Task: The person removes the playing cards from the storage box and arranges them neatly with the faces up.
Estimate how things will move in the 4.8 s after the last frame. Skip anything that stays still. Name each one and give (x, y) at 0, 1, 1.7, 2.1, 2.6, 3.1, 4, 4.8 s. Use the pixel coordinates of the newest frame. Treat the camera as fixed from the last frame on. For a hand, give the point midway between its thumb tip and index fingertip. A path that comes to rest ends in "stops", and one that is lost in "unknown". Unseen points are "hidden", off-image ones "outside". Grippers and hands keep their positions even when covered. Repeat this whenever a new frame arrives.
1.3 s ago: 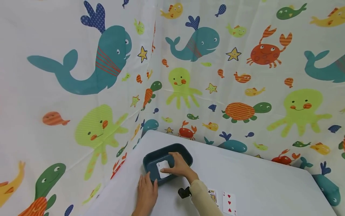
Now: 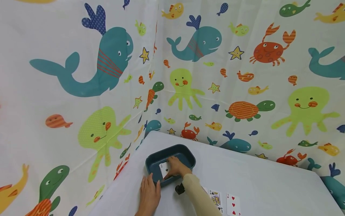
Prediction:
ace of clubs playing card: (165, 170) (167, 170) (168, 169) (167, 169) (167, 169) (175, 166) (197, 169) (233, 181)
right hand: (162, 170) (163, 171) (163, 169) (163, 171) (163, 169) (169, 166) (192, 170) (227, 181)

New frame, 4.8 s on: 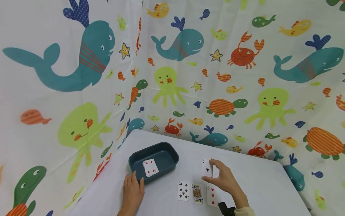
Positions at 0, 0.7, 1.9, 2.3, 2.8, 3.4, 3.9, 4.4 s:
ace of clubs playing card: (207, 169) (222, 179) (223, 188) (224, 188) (226, 192) stops
right hand: (203, 170) (219, 181) (220, 192) (219, 191) (209, 171) (195, 158) (183, 154) (170, 153)

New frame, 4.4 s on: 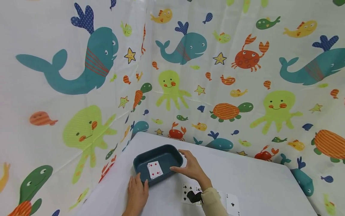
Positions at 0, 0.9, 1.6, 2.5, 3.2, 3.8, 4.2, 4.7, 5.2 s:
four of diamonds playing card: (155, 170) (155, 170) (155, 170) (154, 172) (152, 172) (152, 171) (151, 167) (154, 164) (161, 161)
right hand: (172, 159) (157, 161) (150, 163) (148, 172) (148, 173) (147, 173) (148, 168) (149, 165) (156, 162)

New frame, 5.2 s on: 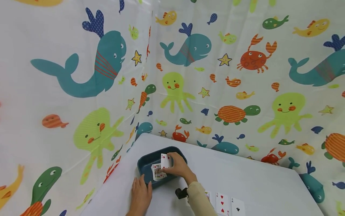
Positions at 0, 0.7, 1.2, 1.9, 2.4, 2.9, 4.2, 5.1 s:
four of diamonds playing card: (166, 162) (175, 164) (185, 168) (205, 179) (214, 185) (225, 191) (254, 212) (253, 214)
right hand: (161, 163) (171, 164) (181, 168) (201, 179) (211, 184) (221, 191) (249, 215) outside

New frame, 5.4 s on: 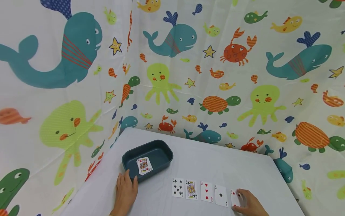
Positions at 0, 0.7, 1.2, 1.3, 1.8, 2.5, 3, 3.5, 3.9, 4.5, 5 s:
right hand: (230, 202) (219, 185) (209, 175) (208, 174) (198, 167) (180, 159) (168, 155) (158, 154) (152, 155) (141, 158) (136, 163)

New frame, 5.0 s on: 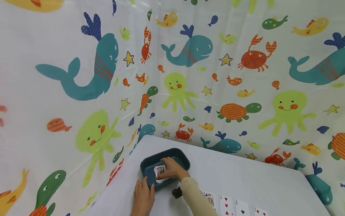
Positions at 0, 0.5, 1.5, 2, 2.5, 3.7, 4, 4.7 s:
diamond face playing card: (161, 172) (160, 172) (159, 172) (160, 171) (161, 170) (168, 161) (172, 160) (186, 159)
right hand: (155, 171) (154, 174) (155, 175) (156, 174) (157, 173) (163, 163) (167, 162) (182, 160)

